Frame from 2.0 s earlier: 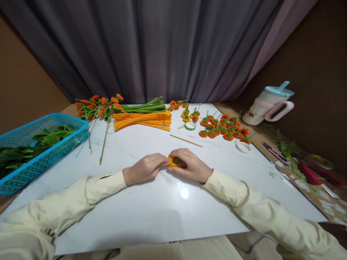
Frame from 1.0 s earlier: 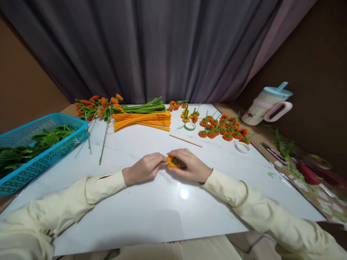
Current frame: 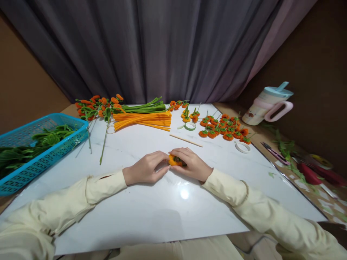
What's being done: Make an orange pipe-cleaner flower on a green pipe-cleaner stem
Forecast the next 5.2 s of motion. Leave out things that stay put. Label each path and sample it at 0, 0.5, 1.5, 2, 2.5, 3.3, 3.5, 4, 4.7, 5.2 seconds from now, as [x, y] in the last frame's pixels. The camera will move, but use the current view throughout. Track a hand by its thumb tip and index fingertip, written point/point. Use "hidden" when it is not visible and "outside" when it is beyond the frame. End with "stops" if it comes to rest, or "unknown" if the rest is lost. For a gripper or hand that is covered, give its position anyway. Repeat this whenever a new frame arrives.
left hand: [168, 167]/[171, 162] [168, 165]/[171, 162] [167, 164]/[170, 161] [166, 163]/[169, 159] [163, 158]/[168, 154] [165, 159]/[168, 156] [165, 160]/[169, 157] [165, 160]/[169, 160] [165, 159]/[170, 157] [166, 161]/[169, 161]

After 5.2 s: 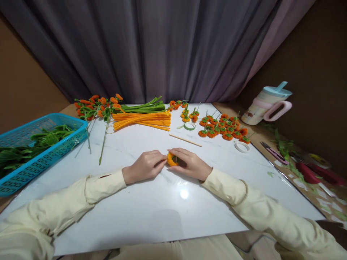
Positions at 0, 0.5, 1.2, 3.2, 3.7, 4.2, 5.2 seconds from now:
orange pipe-cleaner flower with green stem: [172, 159] [172, 160] [172, 159] [170, 158] [172, 159] [170, 150] [169, 148]
right hand: [171, 169]/[167, 151] [171, 170]/[167, 152] [171, 168]/[168, 151] [178, 150]/[173, 148] [180, 156]/[173, 152] [180, 152]/[175, 146] [181, 149]/[181, 156]

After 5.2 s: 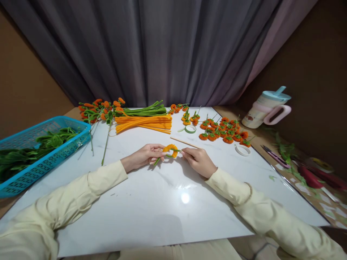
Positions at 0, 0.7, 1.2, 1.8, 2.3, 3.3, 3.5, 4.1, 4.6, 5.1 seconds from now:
orange pipe-cleaner flower with green stem: [171, 151] [172, 157] [171, 162] [171, 173] [170, 166] [165, 162] [165, 161] [170, 166] [169, 165] [170, 161]
left hand: [167, 155]/[167, 152] [166, 156]/[168, 153] [164, 159]/[168, 156] [173, 172]/[175, 178] [168, 163]/[175, 162] [165, 161]/[174, 159] [164, 159]/[169, 160] [171, 162]/[175, 164] [177, 156]/[177, 168] [176, 154]/[174, 164]
right hand: [182, 152]/[182, 159] [181, 161]/[187, 168] [189, 162]/[195, 168] [180, 168]/[186, 175] [171, 164]/[178, 171] [177, 162]/[185, 168] [176, 159]/[182, 166] [172, 164]/[175, 166] [175, 162]/[177, 164] [177, 161]/[175, 160]

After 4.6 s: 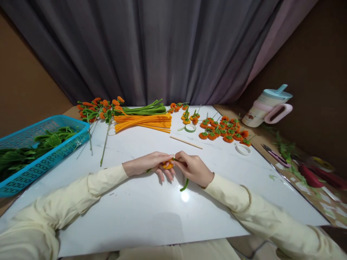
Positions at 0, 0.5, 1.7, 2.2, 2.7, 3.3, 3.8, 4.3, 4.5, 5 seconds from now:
orange pipe-cleaner flower with green stem: [168, 165] [169, 161] [170, 158] [170, 157] [172, 160] [172, 159] stops
left hand: [175, 156]/[176, 168] [174, 154]/[172, 164] [171, 153]/[173, 159] [172, 152]/[174, 159] [168, 165]/[174, 161] [169, 166]/[175, 161] [169, 165]/[176, 161] [169, 163]/[173, 155] [169, 164]/[173, 155] [172, 162]/[176, 157]
right hand: [174, 161]/[176, 163] [176, 160]/[174, 160] [174, 158]/[172, 157] [174, 157]/[174, 155] [180, 163]/[177, 159] [180, 160]/[174, 162] [179, 161]/[174, 164] [178, 159]/[174, 159] [181, 159]/[175, 162] [179, 162]/[173, 163]

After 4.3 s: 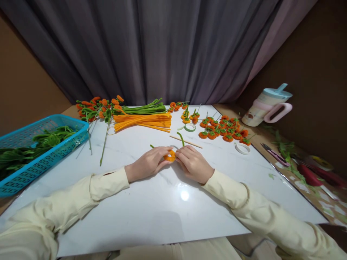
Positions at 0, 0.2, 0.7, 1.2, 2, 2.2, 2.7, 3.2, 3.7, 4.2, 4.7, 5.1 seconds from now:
orange pipe-cleaner flower with green stem: [170, 156] [170, 156] [170, 158] [170, 161] [171, 159] [172, 161] [169, 164] [166, 169] [167, 165] [171, 165] stops
left hand: [169, 163]/[173, 154] [169, 163]/[173, 155] [172, 162]/[176, 156] [173, 161]/[175, 159] [172, 161]/[174, 153] [173, 164]/[176, 158] [173, 160]/[174, 161] [175, 166]/[170, 170] [177, 173]/[169, 171] [172, 172]/[167, 172] [171, 166]/[170, 168] [168, 165]/[166, 168]
right hand: [178, 159]/[174, 159] [181, 159]/[175, 161] [179, 162]/[173, 163] [176, 162]/[174, 163] [180, 160]/[175, 157] [178, 163]/[178, 164] [179, 163]/[175, 166] [184, 167]/[175, 170] [183, 166]/[175, 169] [178, 166]/[175, 172] [177, 165]/[173, 170] [177, 165]/[173, 170]

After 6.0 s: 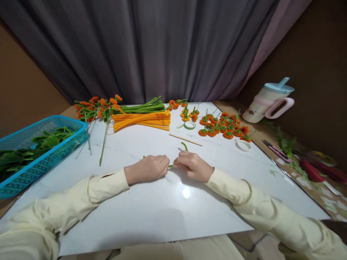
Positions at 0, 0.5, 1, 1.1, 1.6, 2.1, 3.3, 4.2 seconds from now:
orange pipe-cleaner flower with green stem: [169, 166] [163, 162] [165, 166] [165, 164] [169, 163] [173, 158] [171, 156] [170, 161]
left hand: [166, 164]/[164, 167] [164, 154]/[168, 159] [166, 166]/[169, 166] [166, 164]/[169, 164] [169, 165]/[173, 164] [164, 162]/[173, 161] [166, 160]/[170, 154] [165, 162]/[171, 162]
right hand: [177, 164]/[175, 170] [177, 161]/[174, 166] [175, 164]/[172, 167] [174, 165]/[171, 164] [172, 163]/[173, 166] [173, 161]/[174, 157] [175, 156]/[175, 159] [176, 156]/[176, 162]

